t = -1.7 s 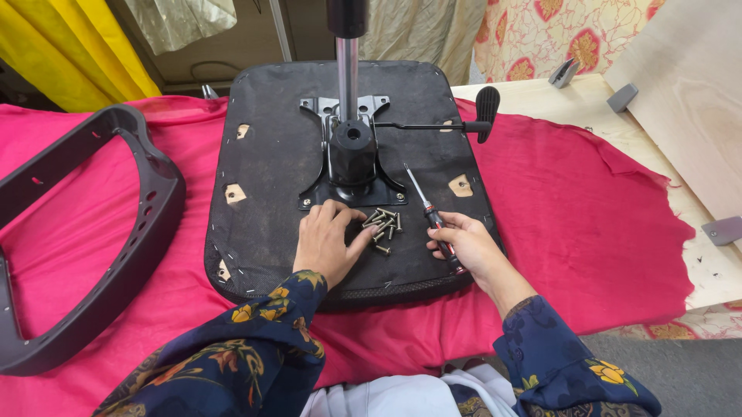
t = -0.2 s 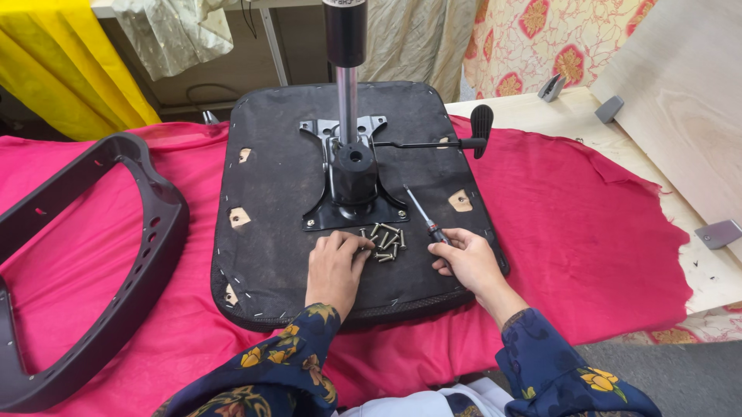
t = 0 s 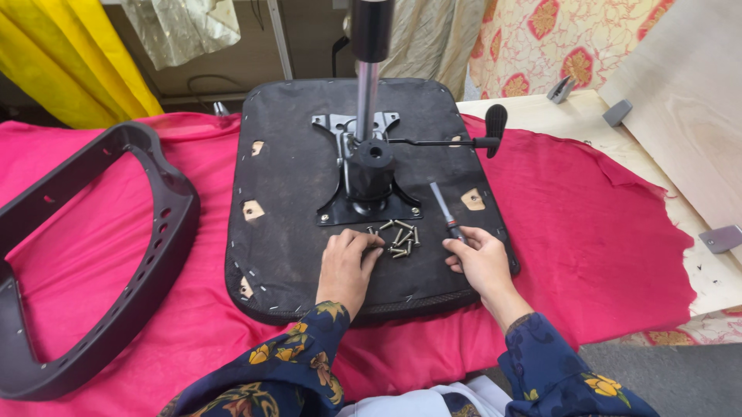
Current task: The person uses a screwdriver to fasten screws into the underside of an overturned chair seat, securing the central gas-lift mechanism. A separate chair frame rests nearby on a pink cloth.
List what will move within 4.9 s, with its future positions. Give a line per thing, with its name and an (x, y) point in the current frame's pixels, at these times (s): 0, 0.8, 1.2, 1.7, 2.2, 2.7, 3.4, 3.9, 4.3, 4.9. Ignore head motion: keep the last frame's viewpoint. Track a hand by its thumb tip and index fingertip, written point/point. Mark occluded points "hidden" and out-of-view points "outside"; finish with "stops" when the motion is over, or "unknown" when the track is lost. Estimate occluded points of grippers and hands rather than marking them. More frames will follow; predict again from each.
red and black screwdriver: (452, 226) (366, 231) (326, 235) (333, 243) (299, 209) (275, 218) (275, 219) (280, 222) (274, 223) (251, 242)
silver screw: (372, 233) (311, 245) (278, 251) (280, 253) (282, 254) (284, 256) (284, 257) stops
left hand: (380, 249)/(379, 241) (318, 258)/(319, 249) (271, 248)/(278, 241) (284, 254)/(287, 251) (282, 256)/(288, 249) (284, 260)/(285, 252) stops
right hand: (448, 239)/(454, 230) (350, 247)/(356, 251) (316, 251)/(331, 250) (322, 262)/(333, 260) (307, 219)/(316, 187) (263, 201)/(276, 169) (261, 204)/(273, 175) (268, 204)/(286, 174) (268, 192)/(276, 175) (245, 211)/(240, 169)

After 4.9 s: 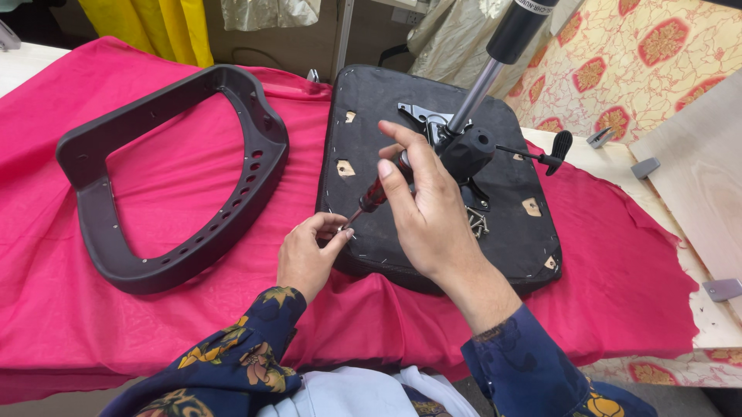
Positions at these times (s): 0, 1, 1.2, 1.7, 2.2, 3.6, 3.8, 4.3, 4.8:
red and black screwdriver: (378, 193) (364, 193) (358, 191) (362, 184) (372, 187) (388, 227) stops
right hand: (385, 163)/(383, 126) (373, 162)/(367, 115) (362, 160)/(348, 123) (366, 161)/(359, 124) (368, 170)/(381, 123) (406, 248)/(403, 234) (406, 248)/(402, 234) (409, 243)/(405, 232) (410, 246)/(411, 229)

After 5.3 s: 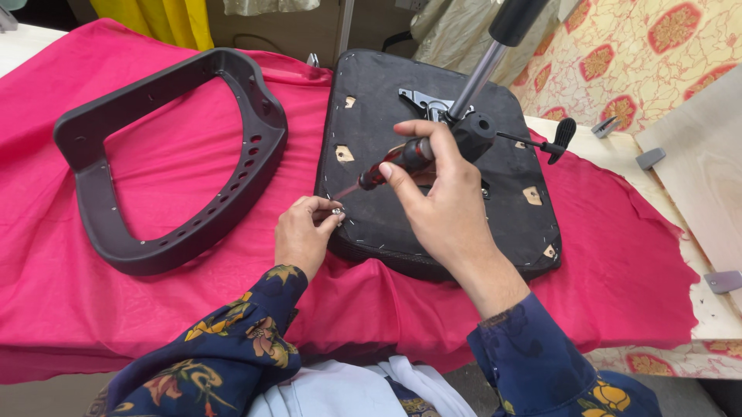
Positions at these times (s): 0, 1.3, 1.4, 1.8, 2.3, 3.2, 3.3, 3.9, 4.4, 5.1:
red and black screwdriver: (383, 173) (363, 171) (363, 171) (354, 167) (358, 168) (343, 158) (344, 159) (353, 169) (346, 166) (343, 167)
right hand: (388, 166)/(400, 130) (356, 151)/(368, 123) (357, 154)/(368, 127) (362, 128)/(353, 108) (368, 122)/(360, 94) (355, 117)/(343, 81) (356, 116)/(341, 82) (358, 133)/(348, 109) (354, 129)/(341, 93) (348, 124)/(337, 98)

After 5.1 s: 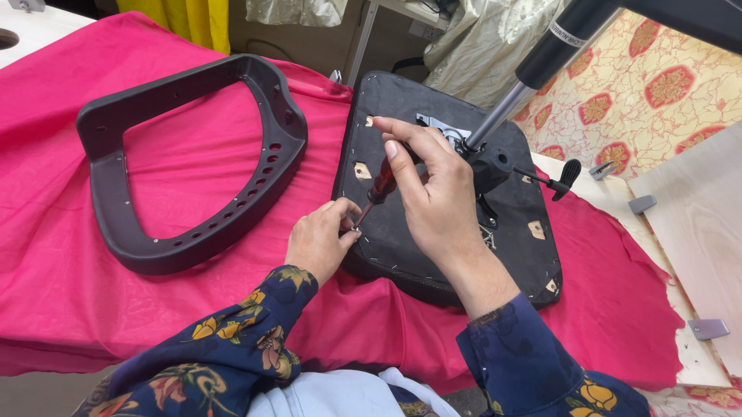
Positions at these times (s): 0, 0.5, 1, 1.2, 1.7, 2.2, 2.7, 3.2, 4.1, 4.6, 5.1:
right hand: (393, 147)/(383, 121) (395, 156)/(396, 127) (406, 153)/(399, 120) (416, 150)/(403, 117) (414, 153)/(402, 121) (413, 159)/(405, 125) (415, 162)/(408, 132) (407, 158)/(402, 126) (401, 154)/(393, 126) (410, 146)/(405, 116) (412, 144)/(402, 120)

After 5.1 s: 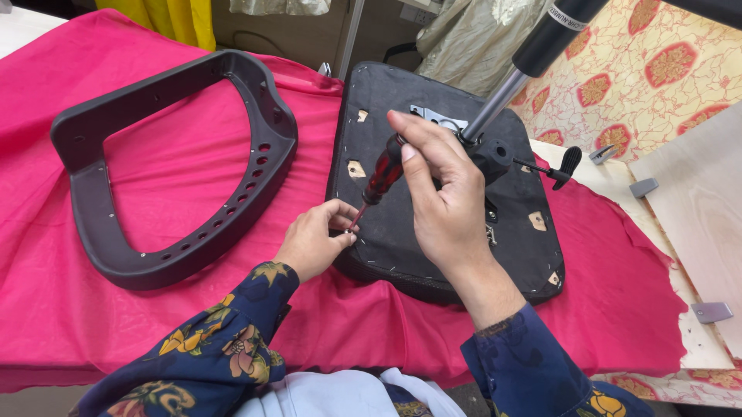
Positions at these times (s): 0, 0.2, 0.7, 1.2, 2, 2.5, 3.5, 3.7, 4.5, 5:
red and black screwdriver: (379, 183) (375, 188) (374, 185) (378, 182) (377, 184) (381, 188) (382, 190) (383, 190) (365, 187) (351, 210)
left hand: (353, 239)/(355, 218) (361, 241)/(353, 216) (360, 239)/(357, 218) (354, 235)/(351, 218) (354, 241)/(355, 214) (351, 239)/(354, 216) (351, 240)/(341, 231) (353, 239)/(340, 231) (345, 239)/(348, 229) (353, 228)/(350, 226)
right hand: (402, 145)/(391, 118) (390, 150)/(385, 131) (393, 154)/(392, 125) (403, 148)/(395, 136) (395, 155)/(387, 121) (403, 150)/(391, 123) (399, 156)/(394, 126) (404, 152)/(395, 114) (402, 167)/(391, 138) (327, 217)/(336, 182)

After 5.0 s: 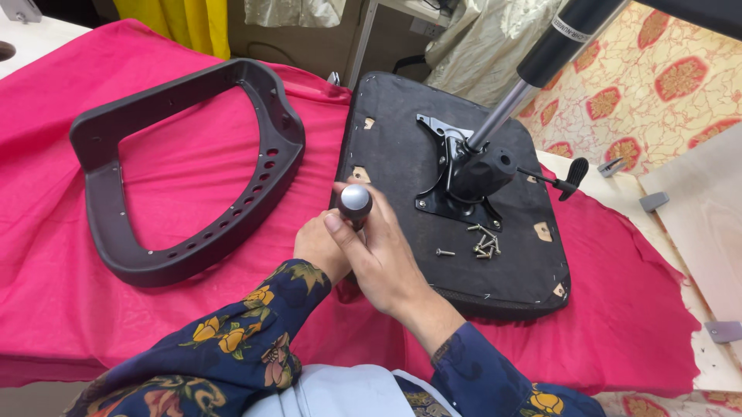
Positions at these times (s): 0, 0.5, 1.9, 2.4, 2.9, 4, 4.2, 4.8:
red and black screwdriver: (355, 211) (379, 202) (378, 192) (380, 192) (378, 190) (383, 196) (389, 192) (404, 208)
left hand: (358, 232)/(354, 229) (351, 238)/(358, 242) (354, 238)/(355, 222) (372, 255)/(354, 220) (368, 254)/(353, 219) (351, 240)/(349, 225) stops
right hand: (332, 217)/(341, 184) (375, 185)/(390, 140) (401, 155)/(391, 128) (407, 159)/(395, 128) (398, 158)/(385, 133) (399, 164)/(401, 144) (419, 161)/(414, 140) (420, 164)/(422, 158)

